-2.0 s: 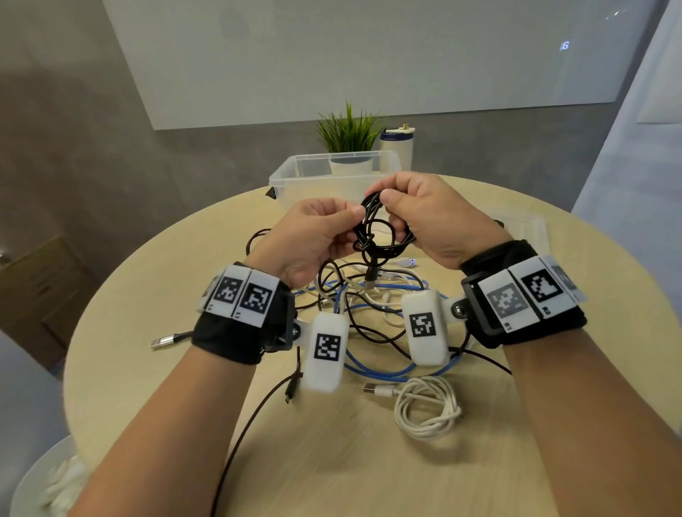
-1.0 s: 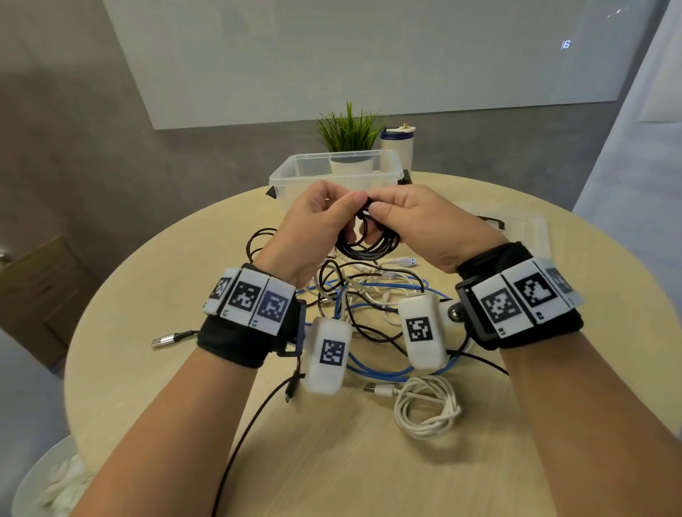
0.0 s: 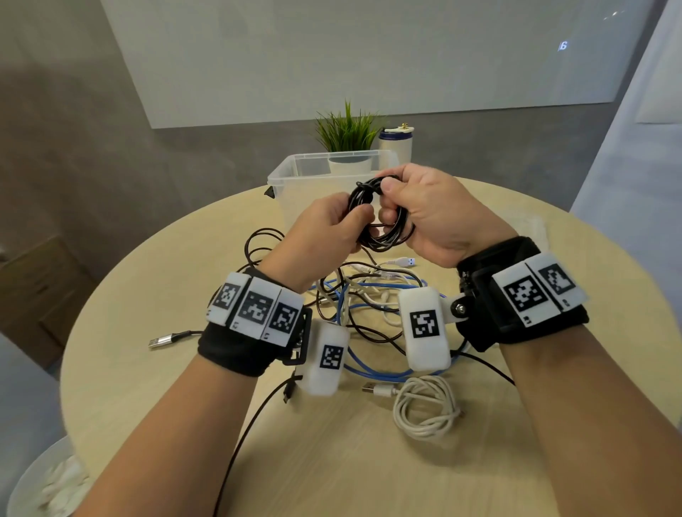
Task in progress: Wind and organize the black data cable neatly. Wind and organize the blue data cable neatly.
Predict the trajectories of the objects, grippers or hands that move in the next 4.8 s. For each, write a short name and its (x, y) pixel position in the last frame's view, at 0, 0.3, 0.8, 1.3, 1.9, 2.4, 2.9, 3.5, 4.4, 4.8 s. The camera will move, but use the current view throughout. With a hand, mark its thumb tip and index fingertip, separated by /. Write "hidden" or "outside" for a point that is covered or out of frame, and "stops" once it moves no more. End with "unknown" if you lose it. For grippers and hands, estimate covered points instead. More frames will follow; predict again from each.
coiled black data cable: (378, 215) (376, 216) (375, 206) (368, 213) (373, 234) (371, 242) (372, 240) (372, 259) (372, 362) (359, 368)
blue data cable: (384, 333) (384, 333) (384, 333) (384, 333) (384, 333) (384, 333) (384, 333) (384, 333) (384, 333) (356, 257)
left hand: (378, 202)/(376, 219) (362, 205)/(370, 206) (358, 204)/(360, 206) (354, 209)/(358, 192) (357, 234)/(366, 203) (364, 216)/(370, 228) (367, 238)/(374, 231) (352, 224)/(345, 219) (341, 300)/(330, 311) (339, 251)/(333, 261)
right hand: (383, 183)/(371, 181) (378, 189)/(364, 186) (381, 196)/(375, 178) (374, 210)/(368, 192) (378, 220)/(372, 214) (366, 231)/(361, 213) (368, 224)/(360, 221) (374, 239)/(366, 240) (381, 328)/(366, 323) (368, 335)/(359, 333)

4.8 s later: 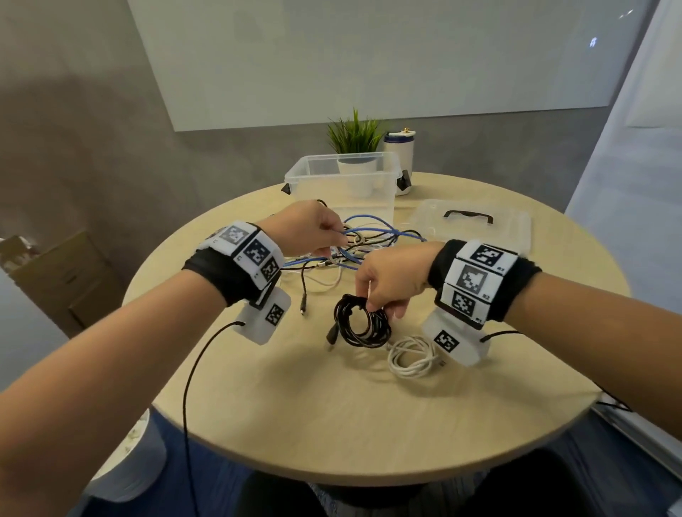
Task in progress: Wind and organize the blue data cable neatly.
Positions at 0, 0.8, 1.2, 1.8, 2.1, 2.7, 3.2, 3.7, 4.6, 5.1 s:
coiled black data cable: (360, 322) (352, 311) stops
blue data cable: (359, 237) (362, 214) (351, 210) (359, 186) (372, 178) (368, 168) (336, 189) (357, 193) (365, 180) (378, 190)
left hand: (346, 236)/(341, 245) (325, 182)/(330, 197) (308, 188)/(316, 202) (283, 160)/(294, 167) (310, 191)/(326, 157) (346, 181)/(347, 191) (322, 160)/(332, 164) (296, 157)/(312, 153) (275, 176)/(284, 168) (346, 153)/(353, 157)
right hand: (369, 304)/(362, 304) (360, 240)/(356, 248) (375, 175)/(381, 209) (431, 149)/(420, 152) (430, 132)/(420, 135) (416, 140)/(409, 135) (363, 209)/(345, 207) (375, 167)/(371, 184) (401, 167)/(394, 175) (413, 158)/(403, 163)

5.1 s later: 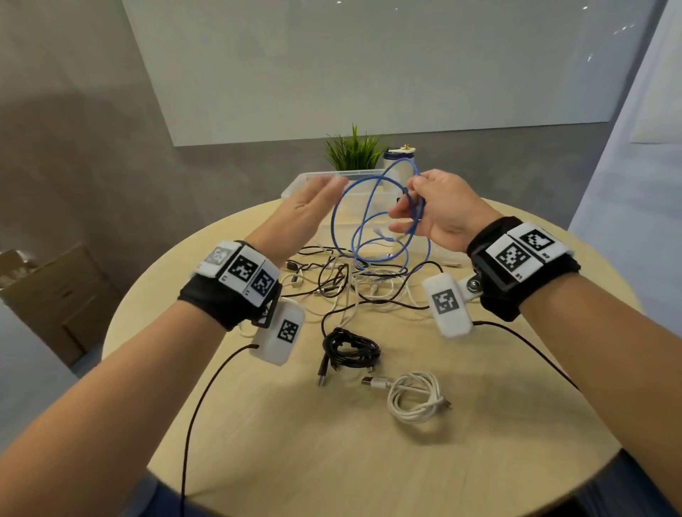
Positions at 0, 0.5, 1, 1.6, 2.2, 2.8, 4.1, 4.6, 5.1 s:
blue data cable: (376, 216) (381, 227) (380, 229) (373, 239) (368, 252) (379, 247) (374, 233) (394, 221) (388, 201)
left hand: (342, 177)/(350, 179) (376, 222)/(372, 235) (382, 237)/(378, 250) (349, 246)/(353, 242) (346, 199)/(356, 206) (366, 196)/(380, 190) (321, 191)/(330, 207) (338, 232)/(350, 227) (327, 179)/(338, 200)
right hand: (414, 180)/(404, 186) (419, 170)/(400, 181) (419, 169)/(401, 178) (435, 147)/(416, 159) (391, 208)/(372, 191) (402, 194)/(380, 203) (398, 176)/(407, 200) (432, 162)/(431, 176) (430, 164)/(421, 178)

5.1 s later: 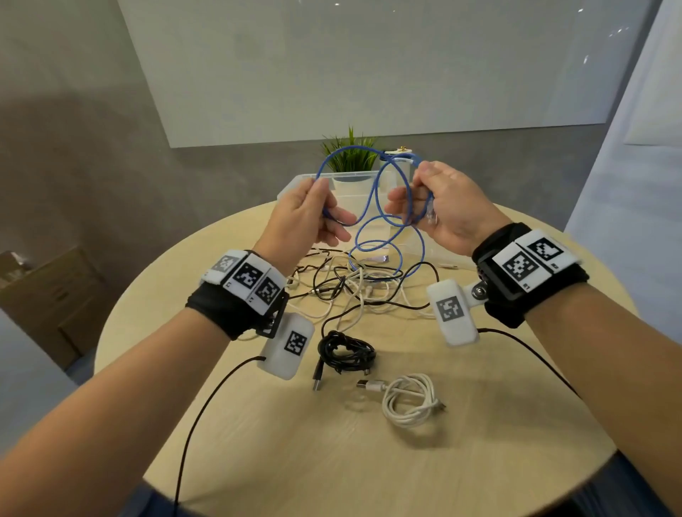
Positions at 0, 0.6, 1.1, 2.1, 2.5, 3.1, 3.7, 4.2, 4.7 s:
blue data cable: (384, 203) (396, 205) (397, 206) (391, 211) (400, 212) (410, 206) (404, 214) (389, 213) (410, 183)
left hand: (322, 181)/(333, 202) (401, 224)/(383, 247) (382, 206)/(389, 212) (408, 249)/(381, 267) (369, 194)/(354, 206) (351, 223)/(358, 231) (370, 205)/(378, 183) (338, 169)/(347, 178) (351, 218)/(354, 235)
right hand: (425, 165)/(416, 180) (412, 176)/(404, 190) (428, 181)/(416, 192) (401, 183)/(384, 193) (422, 169)/(417, 180) (442, 157)/(440, 177) (424, 160)/(423, 187) (416, 172)/(413, 200) (455, 147)/(446, 160)

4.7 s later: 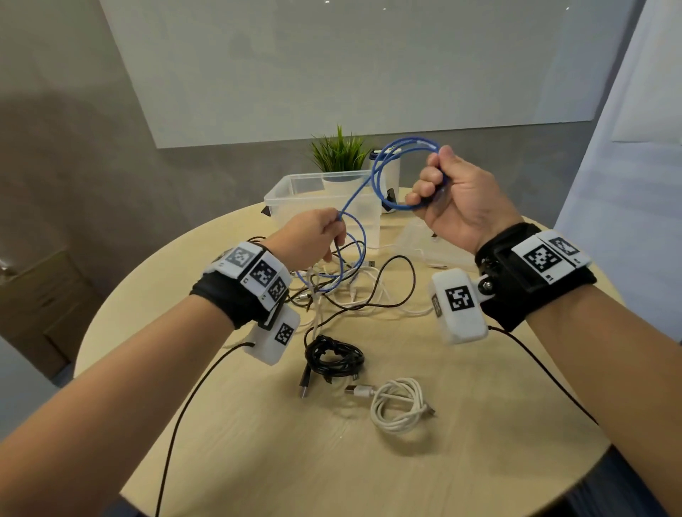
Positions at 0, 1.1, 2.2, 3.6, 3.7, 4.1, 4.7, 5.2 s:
blue data cable: (396, 183) (376, 213) (360, 196) (407, 158) (405, 160) (395, 180) (398, 190) (381, 196)
left hand: (338, 220)/(341, 237) (341, 198)/(342, 202) (291, 113)/(307, 115) (343, 266)/(345, 242) (351, 260)/(354, 254) (349, 172)/(341, 186) (324, 242)/(323, 242) (326, 202)/(328, 209)
right hand: (441, 146)/(432, 160) (394, 171)/(400, 205) (379, 171)/(371, 195) (440, 139)/(432, 153) (439, 140)/(429, 154) (422, 167)/(414, 185) (426, 181)/(416, 196) (407, 188)/(400, 203)

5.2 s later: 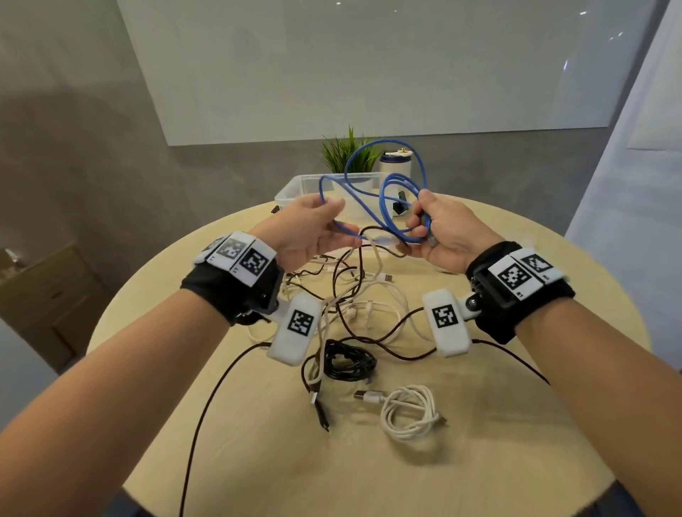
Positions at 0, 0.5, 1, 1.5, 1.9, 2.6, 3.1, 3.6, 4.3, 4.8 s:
blue data cable: (394, 199) (372, 214) (398, 180) (421, 169) (381, 173) (396, 176) (366, 191) (364, 207) (417, 185) (424, 185)
left hand: (338, 204)/(340, 210) (340, 217)/(347, 220) (321, 213)/(322, 214) (310, 230)/(310, 237) (386, 229)/(395, 223) (341, 200)/(353, 204) (328, 151)/(338, 150) (289, 156)/(300, 161) (344, 263)/(363, 257) (342, 261)/(365, 257)
right hand: (421, 192)/(413, 207) (386, 197)/(381, 218) (423, 175)/(413, 194) (456, 159)/(442, 168) (408, 154)/(399, 173) (423, 156)/(411, 170) (397, 164)/(381, 178) (393, 171)/(386, 194) (455, 149)/(450, 152) (463, 157)/(441, 152)

